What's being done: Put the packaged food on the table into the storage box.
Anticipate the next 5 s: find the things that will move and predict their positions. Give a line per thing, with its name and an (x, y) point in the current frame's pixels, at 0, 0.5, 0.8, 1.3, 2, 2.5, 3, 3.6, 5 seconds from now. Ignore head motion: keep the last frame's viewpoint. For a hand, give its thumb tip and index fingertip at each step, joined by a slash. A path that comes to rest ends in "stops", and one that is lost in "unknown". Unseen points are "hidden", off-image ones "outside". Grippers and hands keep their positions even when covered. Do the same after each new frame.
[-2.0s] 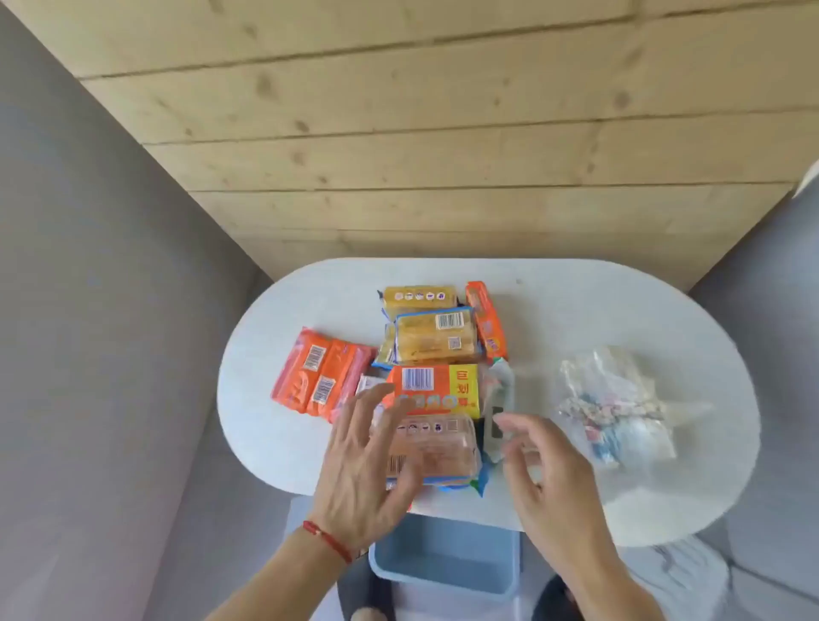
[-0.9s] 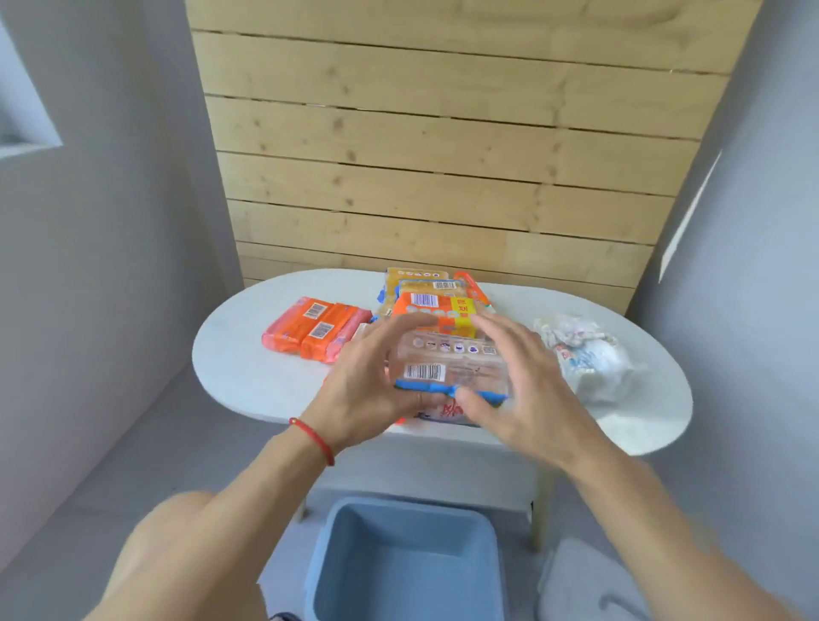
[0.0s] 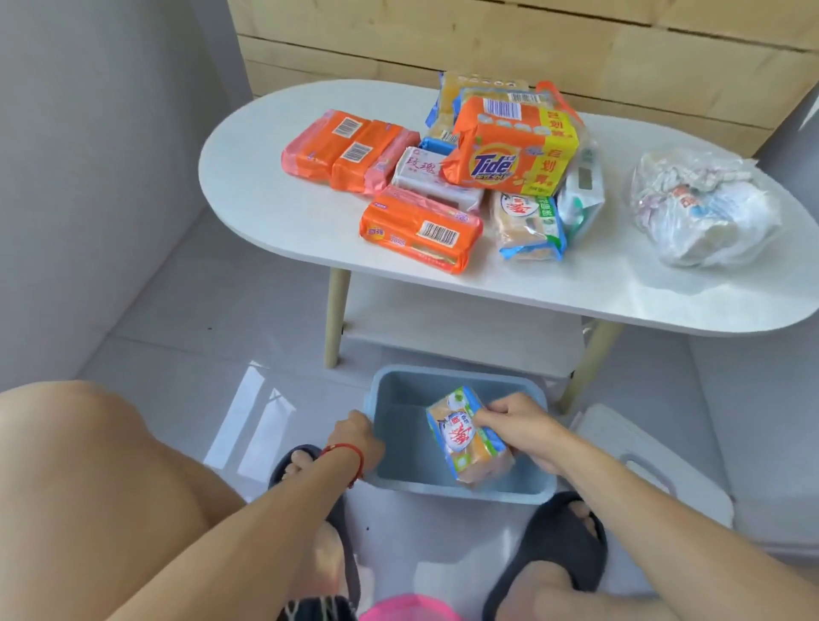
clear tan pack with blue-green trim: (468, 437) (411, 456) stops
orange and yellow Tide pack: (514, 143) (514, 143) (514, 143) (514, 143) (500, 155) (491, 425) (447, 456) (445, 464) (450, 457)
orange and pink pack: (420, 230) (420, 230) (420, 230) (420, 230) (420, 230) (420, 230) (420, 230) (420, 230) (435, 418)
blue plastic storage box: (458, 433) (466, 441) (464, 441) (457, 448) (457, 448) (460, 442) (465, 444) (466, 453) (461, 454)
left hand: (368, 443)/(360, 431) (383, 459)/(372, 444) (387, 457)/(373, 448) (393, 371)/(412, 372) (383, 300)/(415, 262) (382, 427)/(378, 407) (384, 446)/(361, 403) (382, 451)/(363, 407) (387, 426)/(375, 408)
right hand: (474, 424)/(477, 438) (429, 460)/(426, 459) (442, 456)/(431, 455) (462, 334)/(443, 333) (473, 197)/(510, 122) (471, 407)/(494, 423) (462, 449)/(458, 464) (451, 472)/(442, 479) (453, 442)/(448, 412)

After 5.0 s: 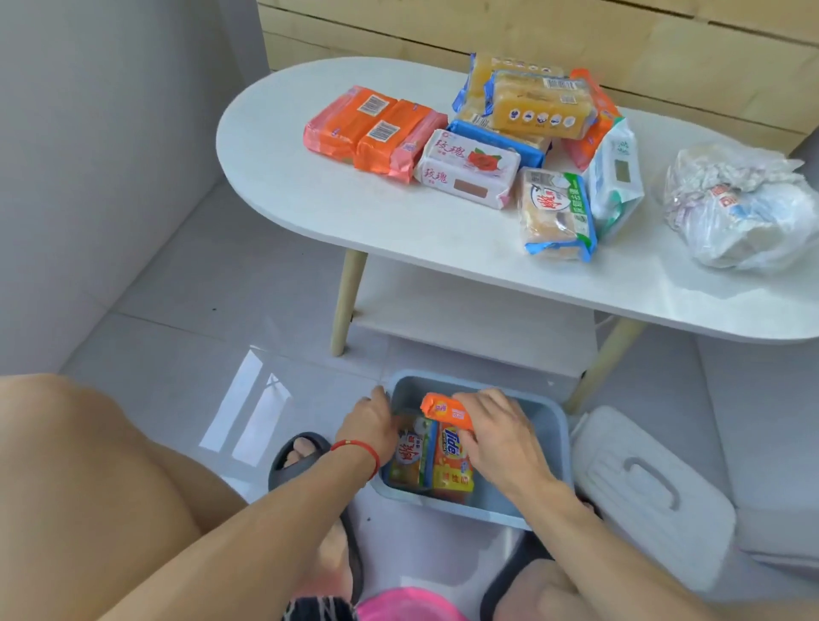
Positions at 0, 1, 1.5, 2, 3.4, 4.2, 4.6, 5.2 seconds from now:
orange and pink pack: (447, 410) (430, 410) (434, 414) (439, 413) (460, 413) stops
yellow pack with blue trim: (540, 105) (540, 105) (540, 105) (540, 105) (540, 105) (543, 77) (650, 122) (723, 273)
yellow pack with blue trim: (500, 134) (500, 134) (500, 134) (500, 134) (500, 134) (500, 134) (527, 137) (558, 97)
orange and pink pack: (399, 141) (399, 141) (399, 141) (399, 141) (399, 141) (418, 139) (435, 169) (435, 169)
white pack with green trim: (614, 177) (614, 177) (614, 177) (614, 177) (630, 173) (642, 191) stops
blue plastic storage box: (473, 448) (477, 441) (478, 436) (499, 417) stops
left hand: (396, 416)/(385, 397) (388, 421)/(382, 382) (386, 418)/(384, 382) (400, 388)/(404, 376) (422, 127)/(415, 130) (427, 175)/(401, 140) (494, 142)/(537, 115) (530, 164)/(546, 59)
right hand: (464, 435)/(460, 405) (438, 458)/(421, 407) (439, 468)/(438, 408) (476, 405)/(464, 410) (603, 184)/(624, 164) (527, 123)/(580, 44) (631, 128)/(676, 72) (737, 270)/(663, 221)

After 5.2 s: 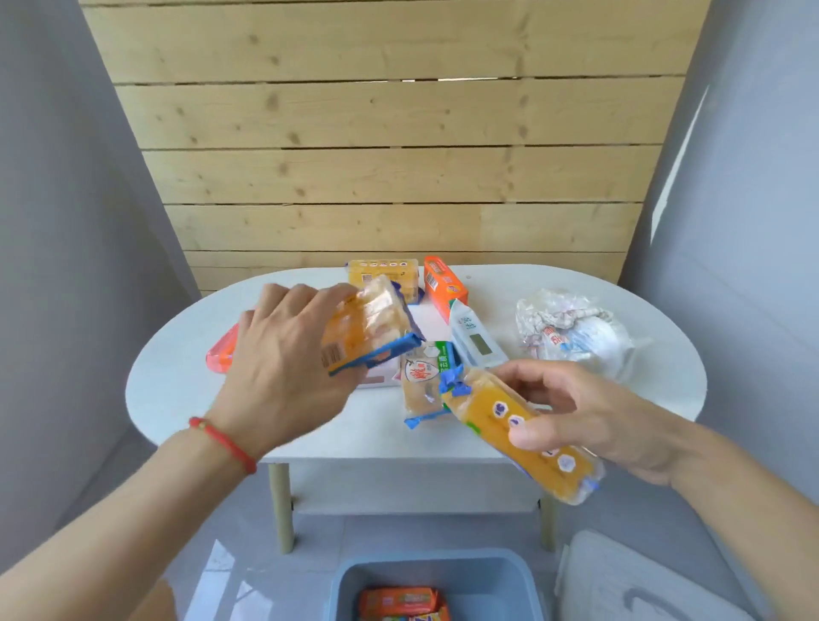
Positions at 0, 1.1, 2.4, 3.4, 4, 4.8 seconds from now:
yellow pack with blue trim: (527, 433) outside hidden hidden hidden hidden
yellow pack with blue trim: (365, 325) outside outside outside stops
orange and pink pack: (284, 398) (284, 398) (284, 398) (284, 398) (283, 373) outside
left hand: (365, 370)/(356, 297) outside outside (382, 585)/(393, 561) (313, 391)/(282, 394) (432, 604)/(426, 608)
right hand: (518, 440)/(476, 394) outside/(482, 618) outside (417, 579)/(401, 577) (409, 424)/(397, 401) outside/(444, 608)

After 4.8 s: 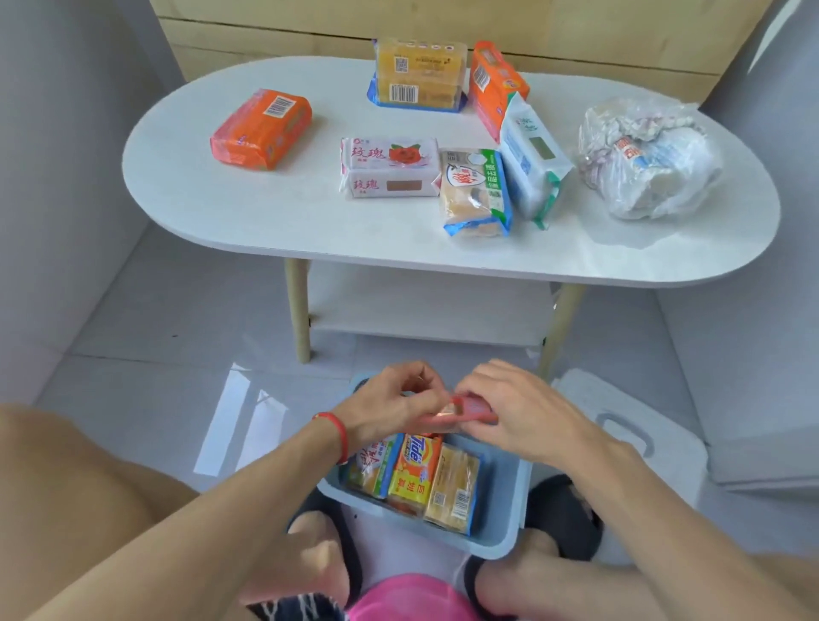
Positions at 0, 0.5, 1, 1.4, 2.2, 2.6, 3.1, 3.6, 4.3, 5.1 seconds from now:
orange and pink pack: (458, 411) (456, 430) (445, 430) (442, 431) (452, 395) stops
orange and pink pack: (261, 128) (261, 128) (261, 128) (261, 128) (261, 128) (261, 128) (261, 128) (259, 122) (325, 264) (488, 405)
blue plastic storage box: (429, 467) (420, 462) (425, 463) (426, 461) (426, 460) (422, 461) (426, 413) (409, 413) (409, 413) (424, 412)
left hand: (451, 394)/(443, 398) (348, 432)/(346, 386) (347, 441)/(345, 381) (347, 445)/(346, 381) (345, 417)/(340, 383) (342, 414)/(337, 401) (356, 381)/(353, 365) (298, 158)/(297, 109) (330, 306)/(298, 224) (377, 434)/(370, 413)
right hand: (457, 422)/(457, 401) (503, 457)/(489, 436) (493, 473)/(463, 423) (475, 469)/(457, 423) (437, 460)/(452, 438) (509, 456)/(517, 426) (510, 392)/(509, 361) (396, 230)/(377, 222) (385, 323)/(368, 335) (495, 415)/(488, 405)

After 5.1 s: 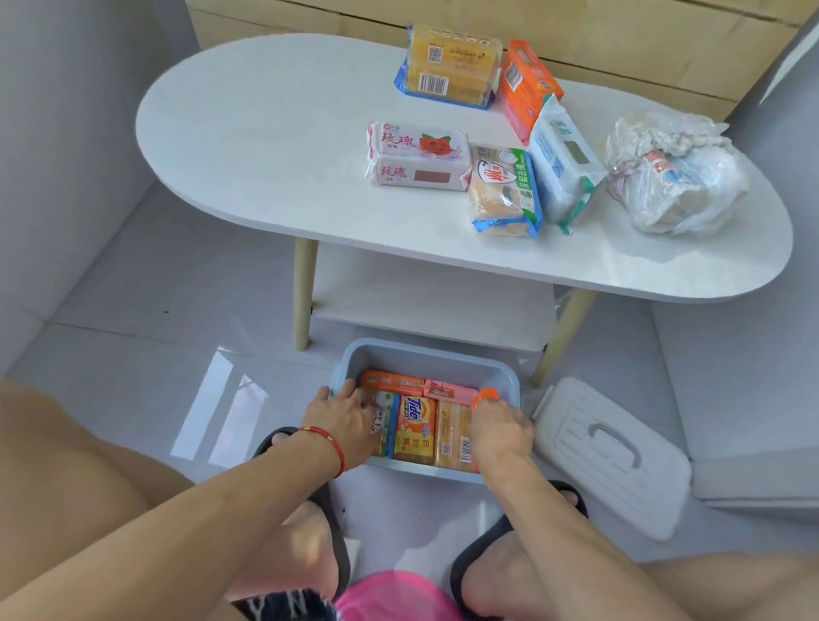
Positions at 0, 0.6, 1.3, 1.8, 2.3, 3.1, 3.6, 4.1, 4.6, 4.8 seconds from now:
orange and pink pack: (486, 407) (479, 399) (484, 408) (488, 420) (486, 424) (514, 432) (537, 438) (528, 436) (482, 469) (479, 472)
left hand: (377, 429)/(370, 407) (409, 445)/(409, 423) (452, 454)/(453, 428) (459, 462)/(459, 432) (458, 458)/(466, 431) (457, 466)/(470, 441) (435, 465)/(481, 455) (434, 452)/(472, 460) (430, 448)/(464, 434) (428, 450)/(459, 430)
right hand: (495, 418)/(488, 408) (475, 415)/(474, 406) (483, 431)/(484, 410) (464, 459)/(468, 413) (468, 469)/(473, 422) (479, 431)/(488, 403) (537, 418)/(531, 397) (535, 412)/(531, 400) (481, 415)/(478, 396) (473, 424)/(471, 412)

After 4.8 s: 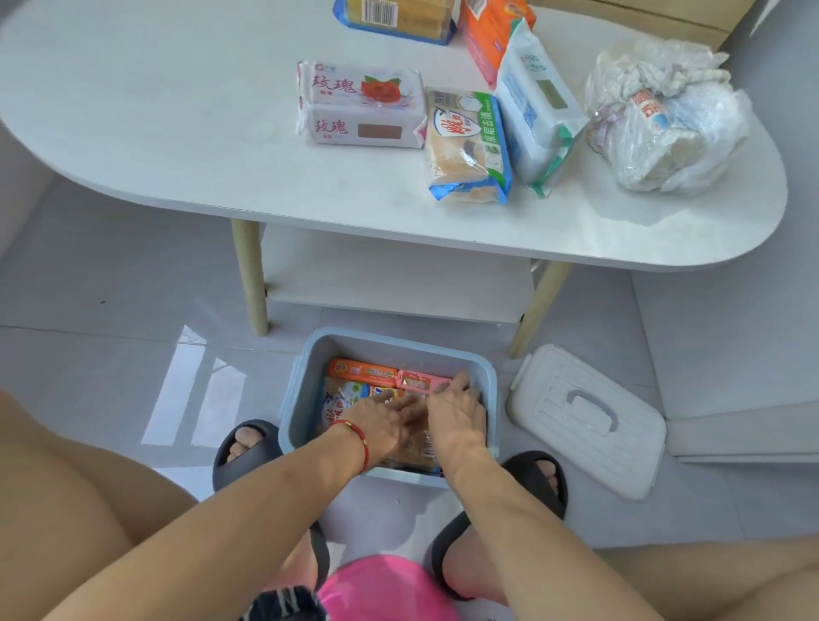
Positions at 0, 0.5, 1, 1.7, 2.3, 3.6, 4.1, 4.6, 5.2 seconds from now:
orange and pink pack: (455, 456) (446, 465) (460, 409) (459, 420) (455, 450) stops
white pack with rose print: (361, 105) (361, 105) (361, 105) (361, 105) (361, 105) (347, 426) (353, 428) hidden hidden
white pack with green trim: (539, 108) (539, 108) (539, 108) (539, 108) (539, 108) (430, 433) (395, 405) (333, 421) (309, 449)
blue plastic storage box: (389, 406) (389, 406) (389, 406) (389, 406) (389, 406) (389, 406) (389, 406) (401, 427) (386, 443)
left hand: (402, 435)/(434, 412) (389, 455)/(428, 417) (388, 463)/(428, 420) (389, 460)/(431, 421) (445, 274)/(477, 259) (377, 403)/(366, 374) (336, 396)/(335, 389) (301, 414)/(295, 376) (312, 131)/(353, 122)
right hand: (448, 404)/(446, 390) (444, 414)/(456, 375) (456, 462)/(450, 405) (438, 472)/(440, 429) (536, 257)/(512, 248) (444, 428)/(433, 411) (395, 414)/(402, 395) (343, 433)/(353, 404) (432, 164)/(402, 150)

